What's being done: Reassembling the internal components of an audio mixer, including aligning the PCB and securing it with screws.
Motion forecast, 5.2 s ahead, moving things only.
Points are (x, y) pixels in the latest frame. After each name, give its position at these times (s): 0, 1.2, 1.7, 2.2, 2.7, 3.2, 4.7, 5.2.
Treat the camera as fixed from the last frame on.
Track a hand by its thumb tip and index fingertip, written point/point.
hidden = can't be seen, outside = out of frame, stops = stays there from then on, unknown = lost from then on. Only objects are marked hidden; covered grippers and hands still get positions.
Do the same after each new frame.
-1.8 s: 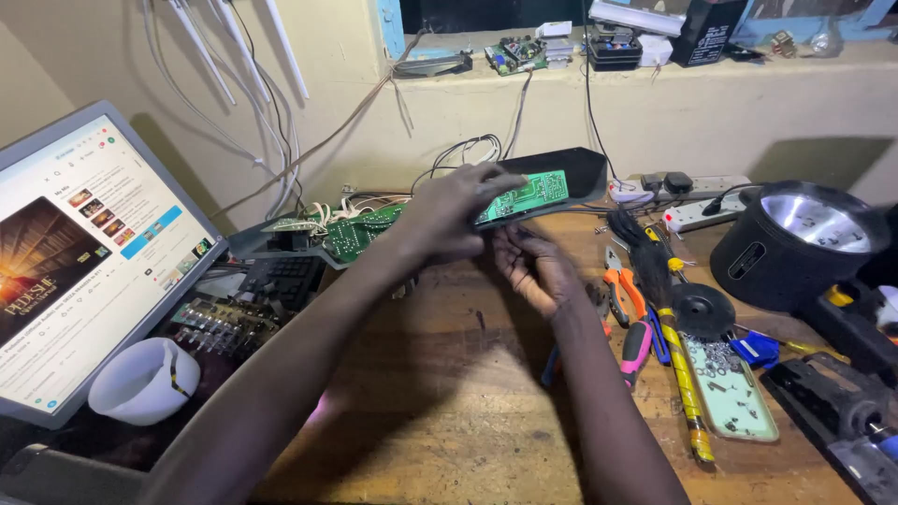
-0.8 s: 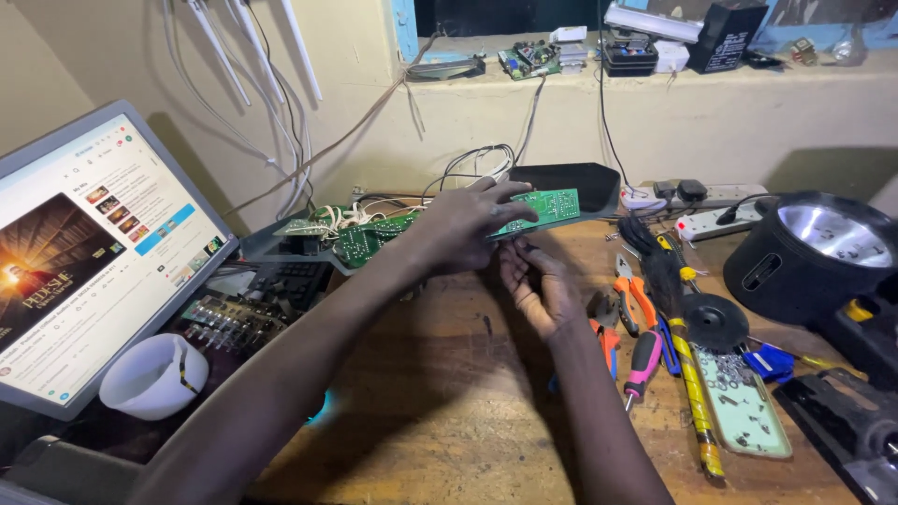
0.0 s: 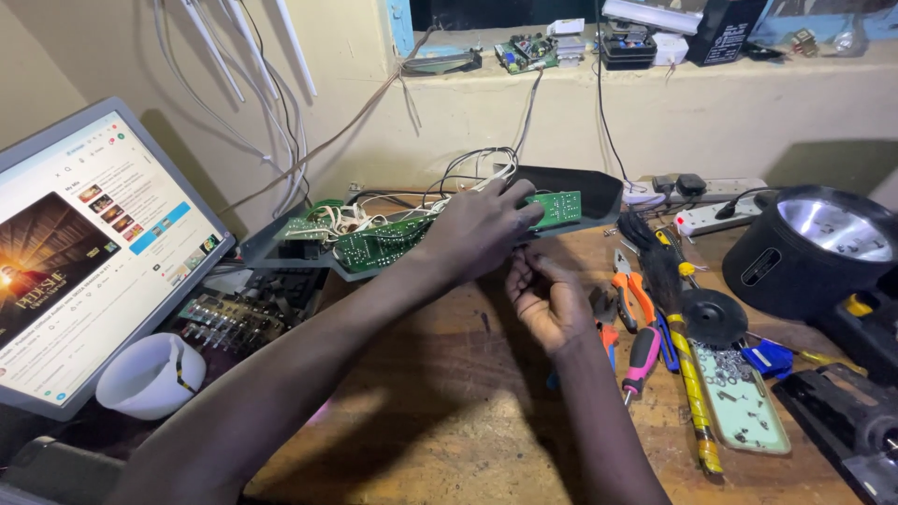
dark gray audio mixer panel with green circuit boards: (421, 229) (423, 220) (420, 219) (421, 216) (420, 218) (417, 212) stops
right hand: (529, 255)/(532, 254) (521, 239)/(524, 240) (515, 238)/(515, 237) (518, 249)/(514, 236) (514, 241)/(515, 241) (510, 243)/(511, 244) (516, 237)/(497, 246) (517, 236)/(506, 244)

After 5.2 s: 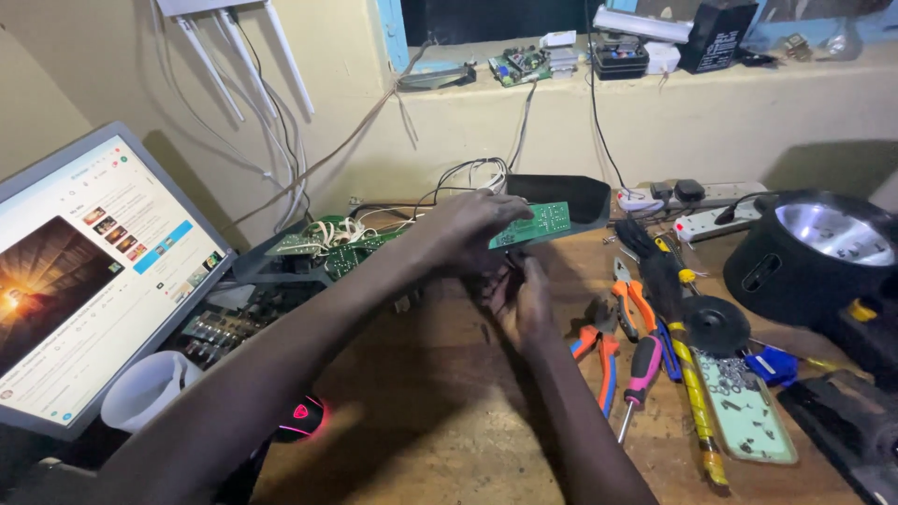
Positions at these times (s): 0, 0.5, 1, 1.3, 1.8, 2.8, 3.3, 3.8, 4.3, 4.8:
left hand: (495, 254)/(536, 216) (490, 255)/(526, 218) (503, 256)/(532, 218) (498, 255)/(527, 216) (505, 254)/(530, 217) (507, 257)/(532, 219) (494, 257)/(527, 218) (499, 254)/(528, 215) (502, 255)/(531, 215) (495, 256)/(533, 198)
right hand: (515, 250)/(504, 258) (517, 240)/(498, 248) (504, 257)/(503, 259) (513, 252)/(497, 266) (510, 254)/(496, 275) (511, 248)/(512, 254) (513, 251)/(498, 260) (524, 242)/(496, 255) (515, 242)/(500, 252) (510, 251)/(492, 263)

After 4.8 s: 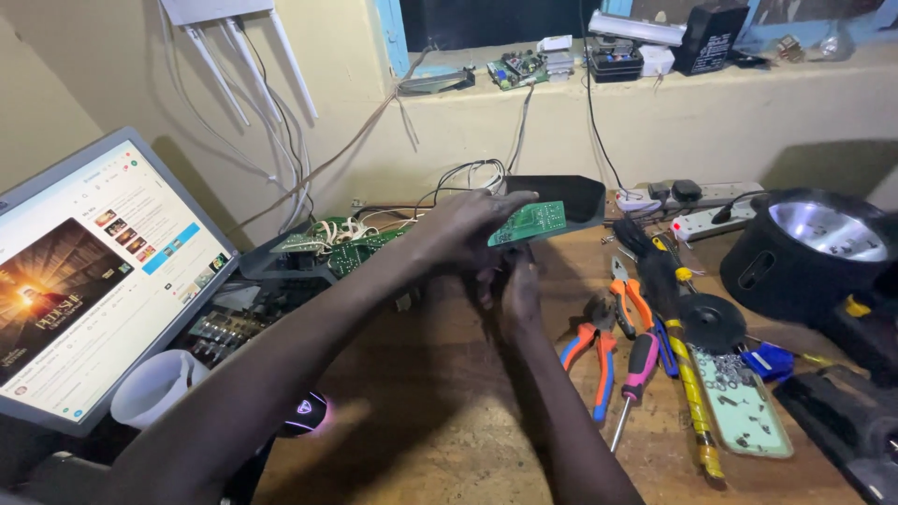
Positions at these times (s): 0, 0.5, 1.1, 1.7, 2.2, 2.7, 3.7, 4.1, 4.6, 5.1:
dark gray audio mixer panel with green circuit boards: (414, 227) (415, 229) (416, 229) (416, 228) (418, 231) (418, 235) (416, 241) (420, 243) stops
left hand: (492, 253)/(528, 197) (489, 254)/(529, 195) (495, 257)/(533, 192) (501, 252)/(531, 193) (468, 271)/(477, 209) (469, 268)/(474, 219) (469, 274)/(479, 224) (471, 278)/(479, 228) (472, 288)/(482, 241) (472, 296)/(482, 245)
right hand: (508, 250)/(491, 262) (506, 249)/(484, 268) (510, 245)/(489, 264) (518, 246)/(490, 263) (503, 248)/(505, 270) (508, 259)/(494, 271) (503, 255)/(513, 277) (505, 262)/(500, 265) (510, 271)/(505, 275) (505, 272)/(511, 295)

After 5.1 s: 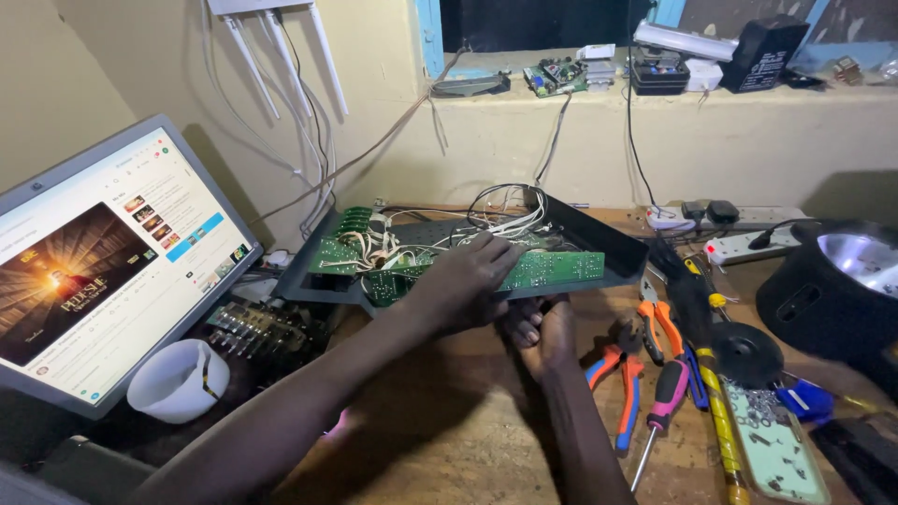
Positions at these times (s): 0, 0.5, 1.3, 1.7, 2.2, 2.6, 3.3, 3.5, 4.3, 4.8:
dark gray audio mixer panel with green circuit boards: (457, 252) (456, 249) (462, 253) (466, 258) (482, 216) (552, 178) (623, 144) (627, 135) (609, 127) (580, 150)
left hand: (503, 307)/(518, 255) (500, 298)/(515, 248) (261, 256)/(243, 237) (278, 235)/(314, 251) (359, 159)/(384, 171) (529, 16)/(521, 62) outside (539, 22)/(515, 44) (475, 44)/(474, 51) (444, 72)/(446, 81)
right hand: (537, 284)/(542, 308) (528, 287)/(522, 284) (538, 276)/(535, 301) (548, 309)/(534, 312) (557, 292)/(584, 300) (518, 209)/(575, 151) (673, 94)/(719, 81) (683, 110)/(737, 98) outside/(800, 7) (786, 19)/(785, 29)

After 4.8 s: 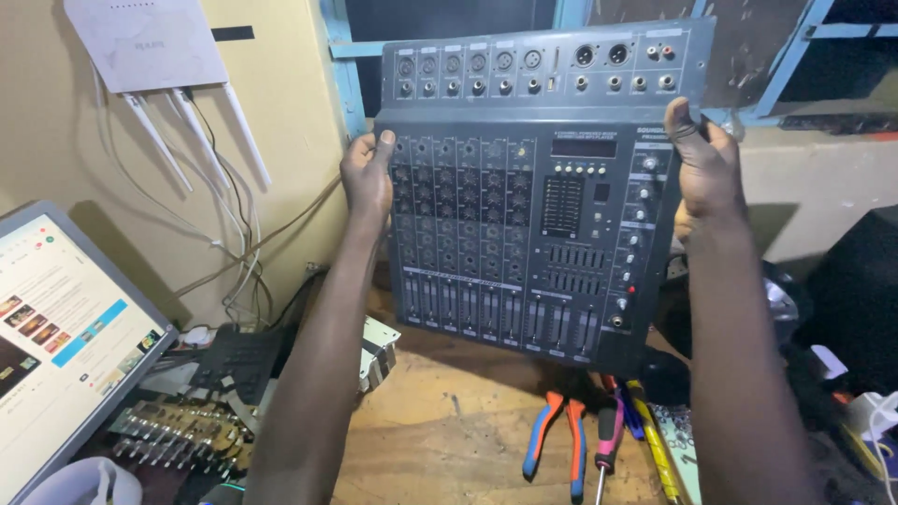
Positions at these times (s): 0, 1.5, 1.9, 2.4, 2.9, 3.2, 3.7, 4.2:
dark gray audio mixer panel with green circuit boards: (519, 203) (497, 273) (496, 271) (504, 266) (504, 270) (503, 268) (507, 266) (515, 261)
left hand: (388, 134)/(389, 142) (355, 192)/(365, 201) (359, 195)/(366, 199) (361, 199)/(367, 206) (364, 205)/(368, 215) (363, 208)/(369, 215) (361, 204)/(366, 215) (349, 193)/(346, 201)
right hand: (672, 102)/(667, 111) (595, 299)/(633, 262) (590, 307)/(627, 285) (597, 289)/(596, 279) (603, 274)/(595, 273) (611, 268)/(600, 269) (633, 251)/(613, 259) (691, 227)/(667, 245)

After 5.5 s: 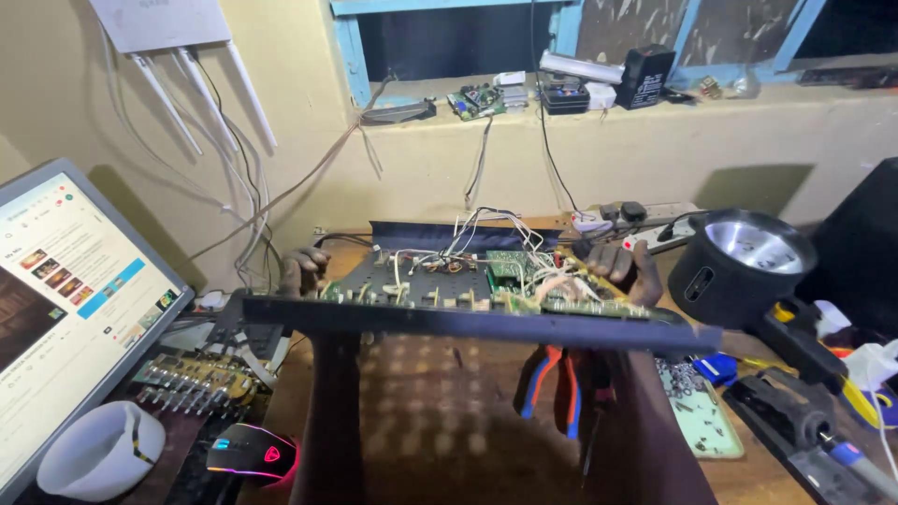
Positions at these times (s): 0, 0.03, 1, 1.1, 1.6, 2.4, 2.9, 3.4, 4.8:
dark gray audio mixer panel with green circuit boards: (470, 288) (469, 287) (453, 352) (449, 349) (453, 337) (470, 351) (465, 345) (460, 344) (457, 348)
left hand: (285, 239)/(294, 219) (289, 241)/(296, 221) (315, 305)/(314, 286) (315, 309)/(312, 290) (317, 312)/(314, 292) (480, 306)/(484, 300) (476, 308)/(485, 285) (464, 321)/(482, 287) (487, 330)/(488, 294)
right hand: (646, 245)/(617, 283) (643, 246)/(616, 286) (588, 278)/(576, 283) (562, 274)/(558, 279) (491, 339)/(494, 268) (540, 281)/(570, 272) (556, 287)/(554, 279) (555, 286)/(549, 278) (575, 368)/(610, 352)

